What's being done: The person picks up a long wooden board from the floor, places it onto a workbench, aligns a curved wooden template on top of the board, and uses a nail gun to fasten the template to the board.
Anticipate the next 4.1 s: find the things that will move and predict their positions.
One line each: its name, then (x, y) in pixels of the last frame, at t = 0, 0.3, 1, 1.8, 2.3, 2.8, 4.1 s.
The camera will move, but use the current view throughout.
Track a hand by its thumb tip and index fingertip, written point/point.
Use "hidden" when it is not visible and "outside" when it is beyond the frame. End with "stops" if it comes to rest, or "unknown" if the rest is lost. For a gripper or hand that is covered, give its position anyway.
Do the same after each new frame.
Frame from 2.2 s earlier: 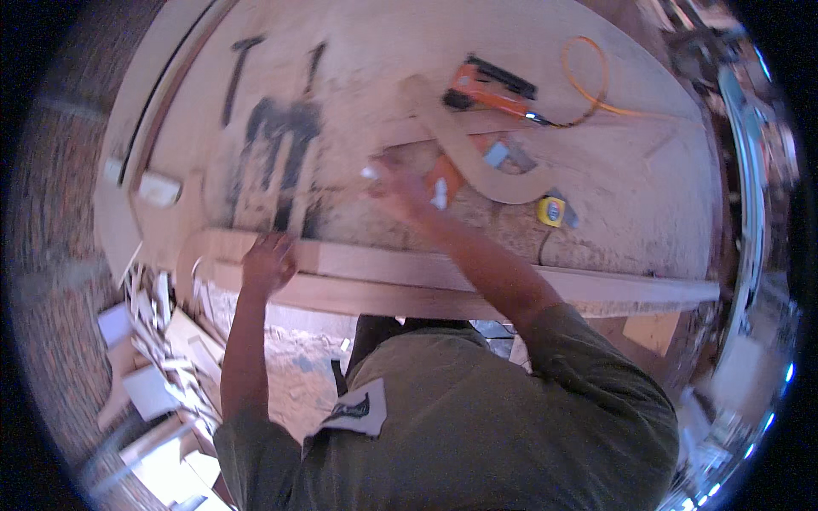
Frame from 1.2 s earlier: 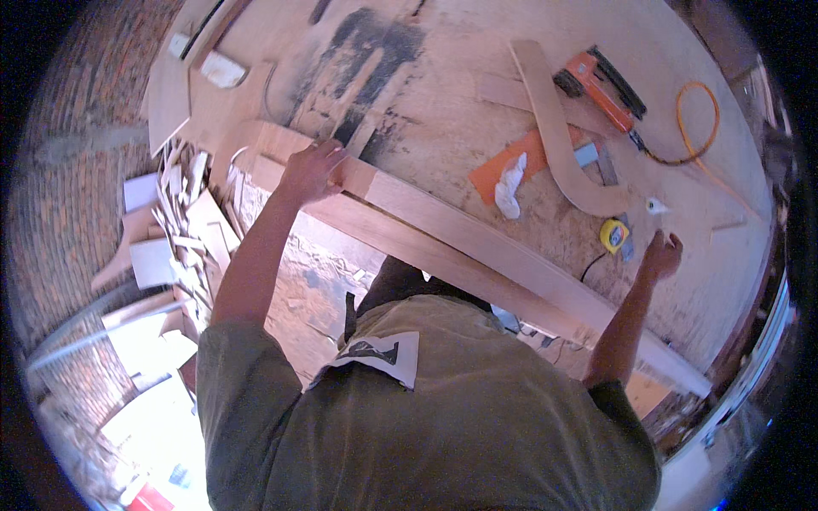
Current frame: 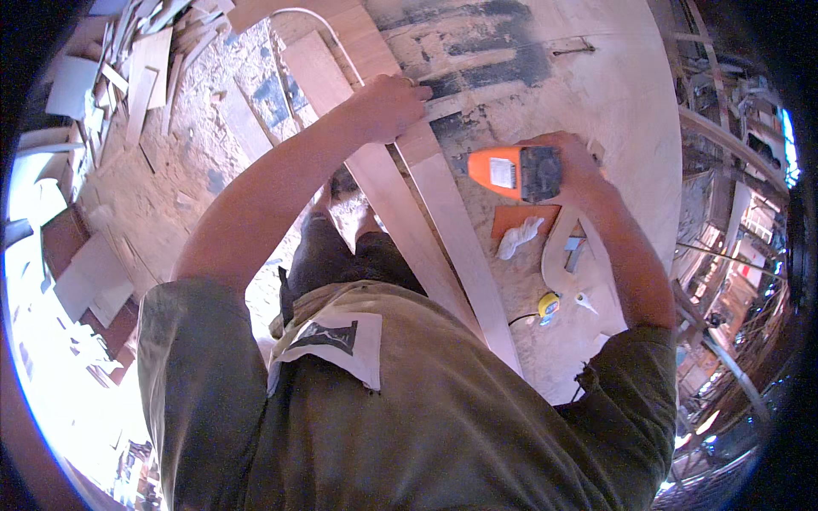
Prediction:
orange nail gun: (515, 172) (495, 170) (494, 166) (489, 166) (487, 163) (500, 159) (487, 165)
long wooden strip with hooked end: (445, 204) (448, 215) (450, 220) (453, 225) stops
left hand: (397, 120)/(406, 114) (407, 121)/(414, 113) (412, 120)/(414, 115) stops
right hand: (515, 191)/(513, 155) (497, 180)/(491, 152) (502, 163)/(488, 144) (496, 168)/(476, 145) (497, 162)/(477, 140) (502, 161)/(484, 140) (499, 173)/(483, 145)

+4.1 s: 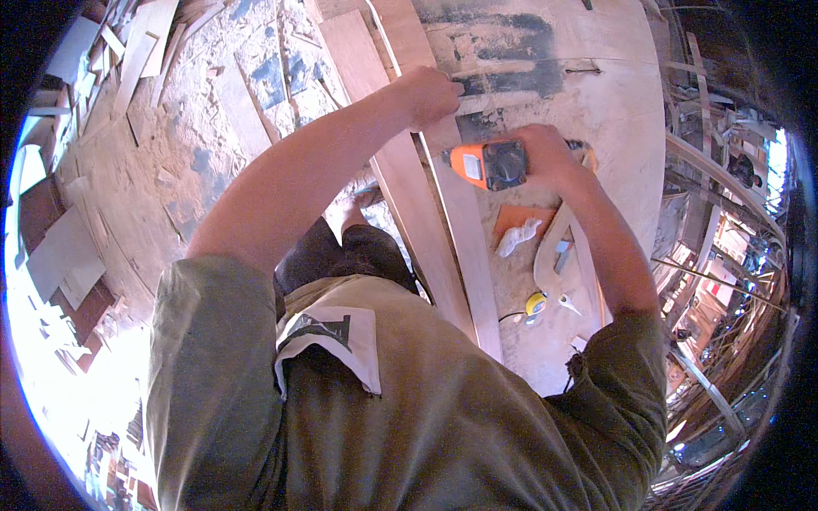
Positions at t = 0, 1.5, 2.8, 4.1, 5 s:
orange nail gun: (491, 165) (587, 146) stops
long wooden strip with hooked end: (465, 217) (492, 277) (645, 281) (644, 124) (666, 208)
curved wooden template: (547, 255) (547, 255) (547, 255) (547, 255) (557, 235)
left hand: (437, 108)/(440, 100) (393, 102)/(435, 82) (612, 19)/(646, 31) (177, 243)/(161, 229) (275, 60)/(271, 58)
right hand: (513, 173)/(499, 145) (462, 343)/(496, 332) (558, 351)/(584, 338) (629, 140)/(640, 127) (558, 286)/(568, 286)

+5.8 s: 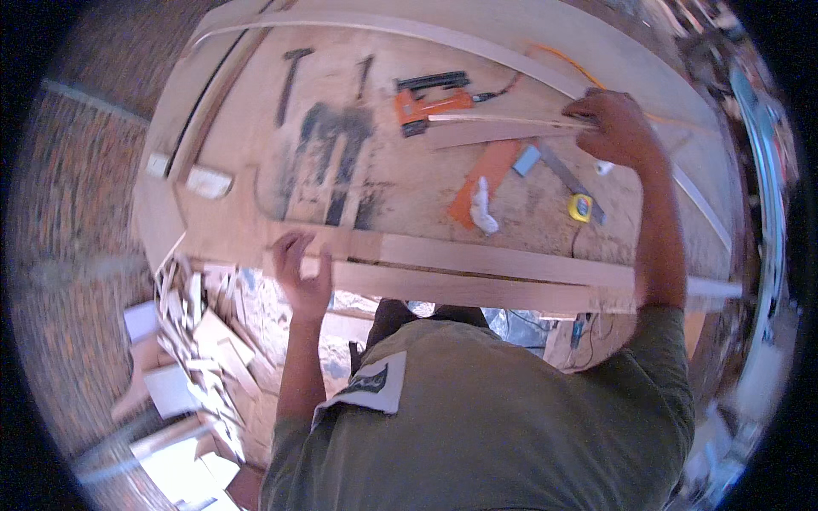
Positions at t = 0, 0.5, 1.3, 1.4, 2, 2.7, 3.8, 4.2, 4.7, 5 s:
curved wooden template: (511, 120) (315, 154) (281, 228) (281, 229) (283, 230) (290, 227) (275, 230) (261, 221) (276, 230) (273, 227)
white rag: (482, 208) (482, 208) (482, 208) (482, 208) (482, 208) (482, 208) (482, 208) (488, 196) (473, 229) (426, 255)
left hand: (326, 249)/(312, 235) (329, 199)/(312, 181) (249, 208)/(235, 210) (248, 203)/(232, 204) (270, 171)/(255, 161) (273, 174)/(272, 163) (261, 175)/(257, 163) (322, 222)/(308, 187) (347, 258)/(352, 225) (345, 254)/(351, 223)
right hand: (581, 137)/(576, 115) (344, 166)/(300, 124) (337, 257)/(336, 223) (338, 259)/(335, 225) (368, 255)/(361, 227) (375, 257)/(373, 229) (367, 256)/(368, 231) (478, 198)/(504, 185) (470, 209)/(469, 206) (423, 227)/(418, 227)

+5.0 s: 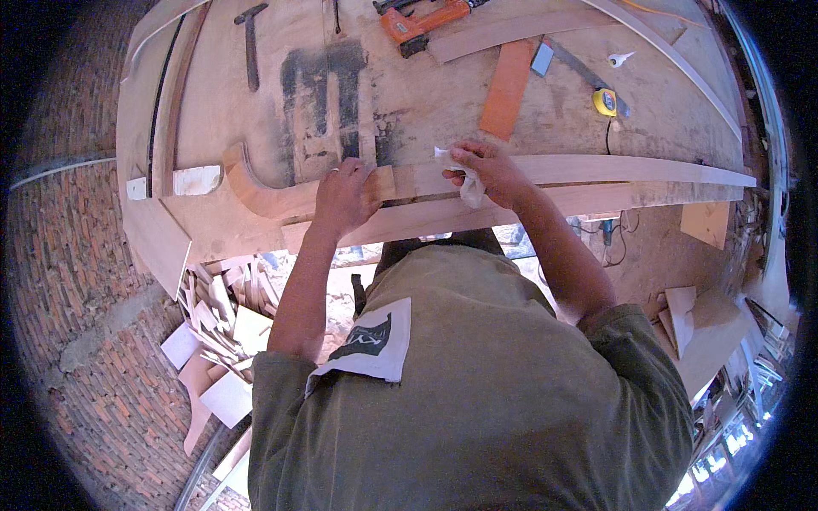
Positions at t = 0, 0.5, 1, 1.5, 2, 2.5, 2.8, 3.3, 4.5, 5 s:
white rag: (465, 179) (408, 178) (400, 178) (398, 182) (399, 180) (399, 179) (408, 180) (403, 197) (453, 113) (454, 118)
left hand: (373, 204)/(369, 167) (370, 210)/(366, 171) (368, 212)/(365, 171) (368, 214)/(367, 173) (370, 214)/(370, 176) (369, 216)/(369, 176) (370, 217)/(369, 176) (368, 215)/(368, 174) (380, 204)/(377, 167) (254, 159)/(242, 146)
right hand: (455, 150)/(447, 151) (408, 188)/(410, 177) (404, 182)/(405, 176) (405, 188)/(407, 176) (404, 184)/(404, 172) (403, 184)/(404, 174) (410, 186)/(413, 176) (402, 203)/(405, 193) (457, 139)/(458, 116) (374, 194)/(370, 180)

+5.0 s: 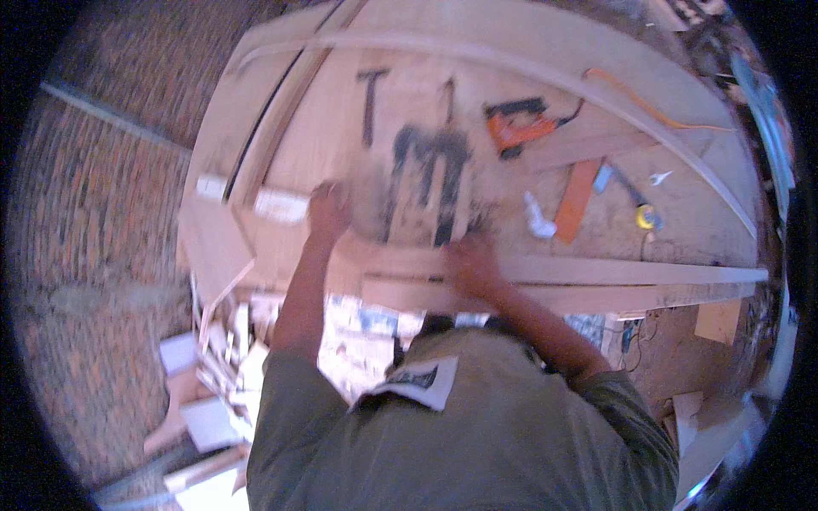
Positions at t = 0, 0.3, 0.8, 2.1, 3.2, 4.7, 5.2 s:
curved wooden template: (377, 257) (371, 247) (369, 251) (382, 251) (386, 254) (404, 337) hidden
left hand: (352, 204)/(346, 187) (352, 194)/(340, 178) (350, 193)/(343, 182) (343, 194)/(334, 184) (356, 192)/(337, 174) (498, 455)/(497, 454) (474, 475)/(478, 472)
right hand: (454, 269)/(453, 256) (454, 263)/(452, 247) (451, 263)/(452, 250) (451, 263)/(451, 251) (468, 272)/(461, 239) (453, 389)/(449, 388) (420, 366)/(417, 362)

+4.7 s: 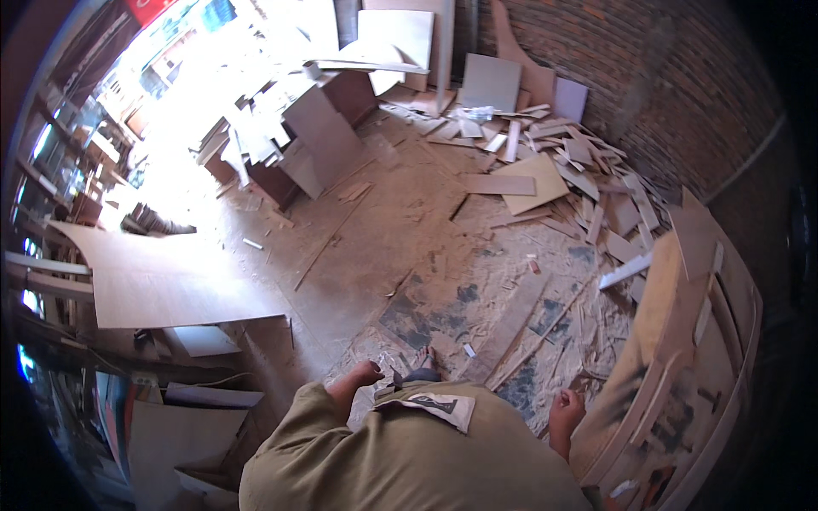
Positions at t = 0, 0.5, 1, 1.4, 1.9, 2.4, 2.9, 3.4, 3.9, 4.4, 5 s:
long tapered wooden board: (377, 65) (377, 65) (377, 65) (377, 65) (377, 65) (346, 69) (360, 57) (350, 50) (351, 66) (397, 76) (432, 108)
left hand: (382, 376)/(375, 372) (363, 336)/(359, 338) (326, 261)/(324, 267) (321, 205)/(319, 211) (316, 137)/(314, 144) (335, 112)/(331, 121) (346, 68)/(344, 72) (333, 60)/(335, 68) (321, 63)/(329, 78) (351, 63)/(354, 66) (383, 60)/(388, 63)
right hand: (560, 396)/(562, 392) (534, 352)/(535, 349) (437, 163)/(441, 163) (388, 100)/(392, 100) (406, 72)/(412, 72) (391, 76)/(398, 78) (412, 64)/(419, 59) (414, 53)/(426, 50) (466, 95)/(478, 90) (522, 132)/(543, 118) (386, 69)/(401, 54)

